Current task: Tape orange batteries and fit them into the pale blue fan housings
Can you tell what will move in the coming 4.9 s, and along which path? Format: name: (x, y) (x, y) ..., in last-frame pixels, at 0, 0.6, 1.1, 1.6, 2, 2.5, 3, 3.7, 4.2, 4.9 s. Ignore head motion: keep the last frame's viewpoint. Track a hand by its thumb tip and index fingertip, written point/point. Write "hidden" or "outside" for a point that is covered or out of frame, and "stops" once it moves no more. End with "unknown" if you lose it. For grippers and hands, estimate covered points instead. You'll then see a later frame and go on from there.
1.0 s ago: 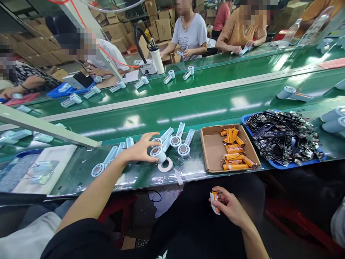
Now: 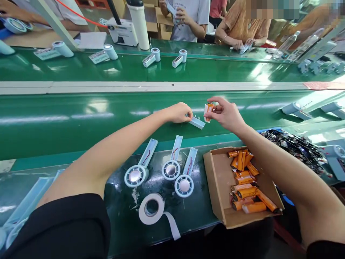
white tape roll: (151, 209) (151, 209) (151, 209) (151, 209) (154, 208) (141, 221) (180, 226) (199, 233) (208, 235) (225, 257)
pale blue fan housing: (193, 120) (198, 124) (198, 118) (203, 117) (245, 114) stops
orange battery: (209, 112) (203, 124) (201, 126) (216, 125) (257, 131) stops
orange battery: hidden hidden hidden hidden hidden hidden hidden (256, 194) (266, 235) outside
left hand: (191, 120)/(191, 121) (198, 115)/(199, 115) (203, 111)/(201, 112) (213, 111)/(210, 105) (154, 229)/(157, 211) (141, 234)/(148, 230) (172, 242)/(186, 243) (191, 248)/(209, 244) (195, 249)/(215, 251) outside
right hand: (202, 113)/(206, 103) (196, 128)/(202, 121) (197, 127)/(199, 123) (215, 126)/(214, 122) outside outside (245, 194)/(240, 186) (260, 186)/(250, 171) (260, 235)/(247, 216) outside/(243, 256)

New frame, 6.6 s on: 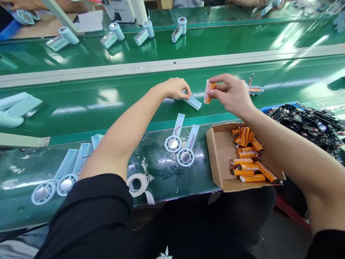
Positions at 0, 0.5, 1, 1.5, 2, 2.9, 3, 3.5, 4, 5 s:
white tape roll: (137, 184) (137, 184) (137, 185) (138, 186) (138, 187) (155, 179) (157, 180) (179, 182) (200, 200) (208, 193)
pale blue fan housing: (189, 100) (192, 101) (197, 96) (201, 97) (239, 91) stops
orange battery: (209, 91) (197, 98) (207, 98) (207, 98) (250, 97) stops
orange battery: hidden hidden hidden hidden hidden (244, 130) (240, 130) (249, 165) (235, 198) (235, 183)
left hand: (188, 99)/(188, 97) (193, 89)/(195, 89) (196, 88)/(199, 88) (205, 87)/(204, 84) (140, 208)/(146, 193) (149, 193)/(159, 192) (150, 193)/(161, 192) (170, 197)/(184, 199) (193, 211)/(204, 213) (215, 208)/(219, 205)
right hand: (209, 93)/(209, 83) (196, 101)/(194, 97) (202, 93)/(204, 95) (206, 97)/(204, 95) (241, 219)/(232, 206) (243, 138)/(248, 133) (241, 134)/(247, 130) (274, 197)/(270, 161) (236, 215)/(245, 211) (235, 203)/(233, 186)

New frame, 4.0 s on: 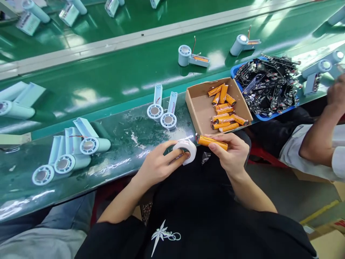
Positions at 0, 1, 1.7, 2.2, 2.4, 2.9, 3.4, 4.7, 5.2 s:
white tape roll: (185, 151) (191, 145) (155, 150) (155, 150) (155, 150) (155, 150) hidden (165, 144) (159, 136)
pale blue fan housing: (170, 115) (170, 115) (169, 106) (171, 66) (173, 68) (175, 71) (190, 59) stops
orange battery: (212, 142) (213, 133) (254, 130) (231, 60) (190, 59) (183, 72) (199, 65) stops
left hand: (178, 157)/(187, 155) (196, 151)/(198, 147) (180, 124)/(171, 115) (160, 66)/(169, 66) (169, 69)/(171, 70) (174, 59)/(177, 61) (171, 150)/(169, 142) (162, 152)/(170, 149) (156, 147)/(160, 144)
right hand: (207, 145)/(214, 140) (206, 137)/(207, 130) (250, 137)/(275, 123) (219, 62)/(234, 37) (185, 59)/(185, 44) (179, 76)/(177, 71) (222, 133)/(221, 124) (185, 160)/(181, 137) (214, 100)/(212, 88)

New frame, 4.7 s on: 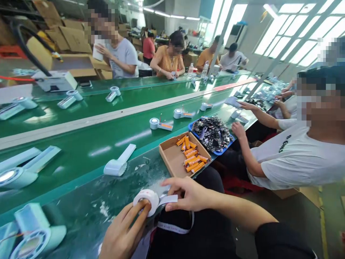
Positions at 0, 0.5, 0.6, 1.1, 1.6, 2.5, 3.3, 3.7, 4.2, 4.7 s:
white tape roll: (146, 202) (139, 195) (146, 197) (157, 197) (173, 195) (172, 181) (137, 199) stops
pale blue fan housing: (120, 162) (120, 162) (120, 162) (120, 162) (120, 162) (120, 162) (126, 158) (140, 145) (148, 135) (151, 134)
orange battery: hidden hidden (185, 144) (188, 150) (180, 184) (194, 164) (218, 164) (226, 156) (156, 123) (156, 128)
left hand: (143, 212)/(151, 205) (136, 209)/(141, 203) (143, 210)/(148, 204) (154, 209)/(160, 201) (167, 205)/(174, 197) (179, 188)/(178, 181) (128, 156)/(121, 164) (136, 150)/(140, 153) (147, 138)/(149, 138) (153, 135)/(153, 134)
right hand: (166, 212)/(161, 188) (182, 150)/(178, 143) (184, 141)/(184, 132) (193, 150)/(192, 144) (187, 190)/(188, 180) (185, 169)/(185, 162) (217, 169)/(227, 165) (222, 162)/(230, 159) (161, 128)/(161, 121) (159, 133)/(157, 127)

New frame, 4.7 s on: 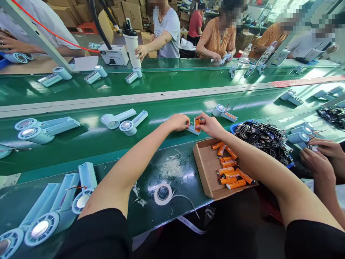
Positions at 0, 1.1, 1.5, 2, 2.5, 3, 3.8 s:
white tape roll: (163, 194) (164, 191) (176, 206) (167, 212) (183, 218) (190, 213) (208, 224)
pale blue fan housing: (189, 127) (206, 137) stops
orange battery: hidden (222, 147) (222, 147) (222, 147) (218, 148) (221, 151) (234, 225)
left hand: (188, 127)/(188, 126) (165, 209)/(166, 198) (175, 222)/(181, 215) (162, 228)/(172, 228) (180, 231)/(185, 230) (186, 227)/(192, 225) (203, 239)/(211, 241)
right hand: (196, 127)/(195, 120) (247, 227)/(240, 225) (208, 250)/(213, 256) (225, 177)/(219, 176) (221, 146)/(218, 146) (225, 150)/(217, 148) (235, 233)/(224, 216)

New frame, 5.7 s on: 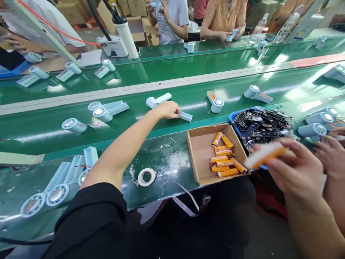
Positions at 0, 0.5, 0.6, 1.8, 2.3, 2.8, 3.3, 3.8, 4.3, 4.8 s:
white tape roll: (147, 177) (147, 177) (147, 177) (147, 177) (147, 177) (147, 177) (147, 177) (172, 192) (178, 206) (179, 220)
pale blue fan housing: (179, 114) (176, 111) (177, 112) (192, 115) stops
pale blue fan housing: (157, 101) (157, 101) (157, 101) (167, 99) (160, 114) (150, 133) (138, 158) stops
pair of pale blue fan housings: (106, 110) (106, 110) (106, 110) (106, 110) (123, 110) (129, 116) (126, 143) stops
orange battery: (266, 155) (190, 110) (190, 111) (201, 119) (201, 119) (201, 119) (201, 119) (201, 119) (201, 119) hidden
left hand: (177, 117)/(177, 116) (183, 108)/(184, 108) (183, 107)/(184, 108) (171, 100)/(166, 97) (139, 119)/(138, 112) (141, 124)/(140, 117) (144, 165)/(144, 153) (161, 205)/(173, 204) (169, 213)/(177, 217) (175, 224)/(176, 227)
right hand: (266, 157)/(276, 144) (193, 112)/(189, 106) (192, 113)/(188, 108) (220, 179)/(209, 180) (229, 214)/(219, 213) (227, 212)/(217, 210) (226, 208)/(221, 208) (190, 230)/(182, 211) (193, 225)/(192, 223) (191, 223)/(188, 223)

